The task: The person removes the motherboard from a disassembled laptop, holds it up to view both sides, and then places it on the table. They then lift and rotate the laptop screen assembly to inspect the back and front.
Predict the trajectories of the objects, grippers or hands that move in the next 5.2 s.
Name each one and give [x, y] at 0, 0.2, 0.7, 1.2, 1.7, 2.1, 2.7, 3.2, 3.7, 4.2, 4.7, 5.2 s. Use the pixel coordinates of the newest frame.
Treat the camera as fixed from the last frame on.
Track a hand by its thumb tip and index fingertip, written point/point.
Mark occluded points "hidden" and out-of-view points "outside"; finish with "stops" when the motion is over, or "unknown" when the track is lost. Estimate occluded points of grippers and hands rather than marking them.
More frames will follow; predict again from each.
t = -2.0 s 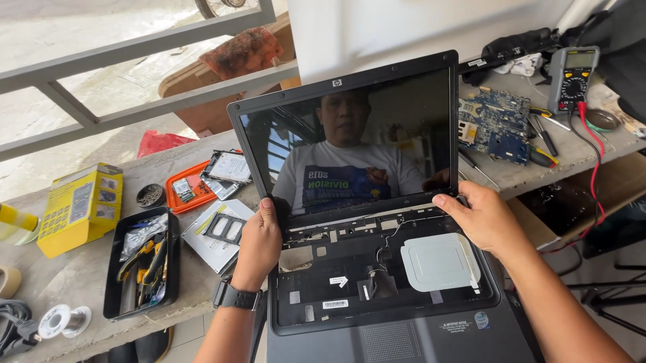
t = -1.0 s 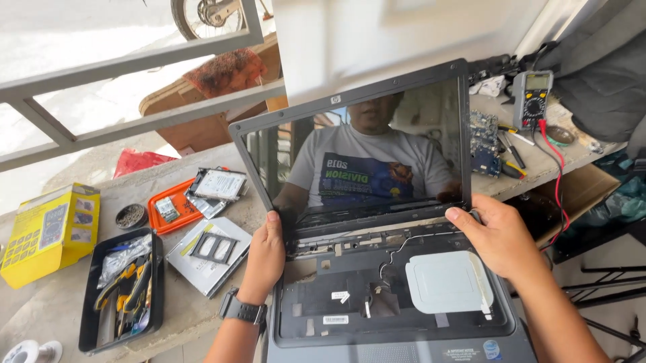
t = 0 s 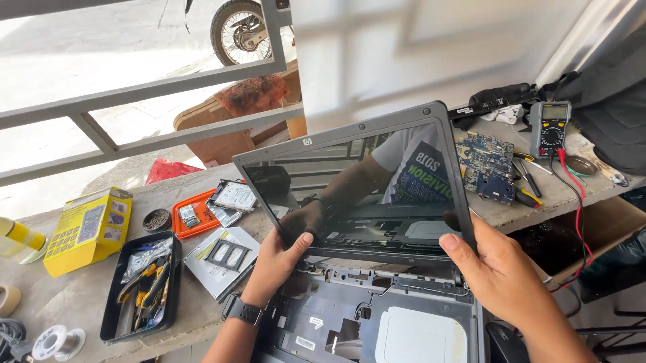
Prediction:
black disassembled HP laptop: [376, 267] [373, 268] [357, 246] [345, 237] [346, 225] [344, 223] [346, 220] [346, 218] [347, 203] [351, 203] [352, 207] [351, 200]
left hand: [310, 234]/[304, 216] [311, 230]/[302, 211] [278, 198]/[279, 194] [279, 194]/[275, 191] [278, 192]/[278, 197] [282, 193]/[283, 198] [284, 195]/[284, 201] [284, 194]/[286, 194] [287, 173]/[282, 177] [292, 171]/[286, 166] [293, 173]/[288, 171] [286, 158]/[284, 157]
right hand: [449, 238]/[449, 239] [455, 230]/[474, 256] [456, 207]/[447, 223] [429, 191]/[415, 202] [421, 185]/[410, 186] [403, 197]/[402, 195] [402, 202]/[406, 196] [411, 196]/[408, 190] [412, 172]/[410, 164] [409, 174]/[412, 177] [407, 181]/[408, 182] [410, 163]/[419, 144]

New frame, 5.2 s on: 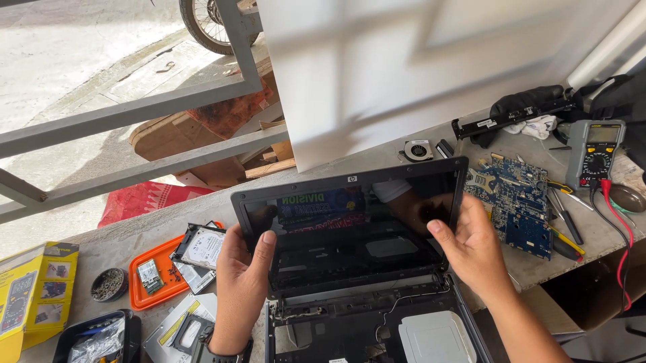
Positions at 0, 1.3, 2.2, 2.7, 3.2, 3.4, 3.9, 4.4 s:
left hand: [270, 234]/[267, 222] [250, 226]/[260, 215] [221, 255]/[252, 223] [219, 274]/[249, 236] [254, 238]/[253, 225] [253, 232]/[250, 219] [253, 230]/[246, 217] [225, 230]/[234, 225]
right hand: [433, 225]/[444, 196] [434, 185]/[434, 160] [438, 193]/[448, 172] [451, 207]/[461, 185] [472, 206]/[483, 185] [459, 268]/[454, 250] [444, 293]/[450, 271] [439, 293]/[450, 270]

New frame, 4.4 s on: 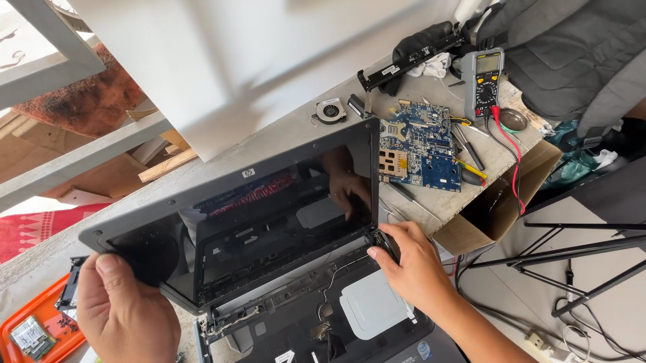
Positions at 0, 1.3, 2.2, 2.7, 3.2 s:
left hand: [102, 259]/[116, 249] [96, 290]/[109, 271] [131, 232]/[136, 242] [152, 225]/[141, 226] [156, 215]/[146, 220]

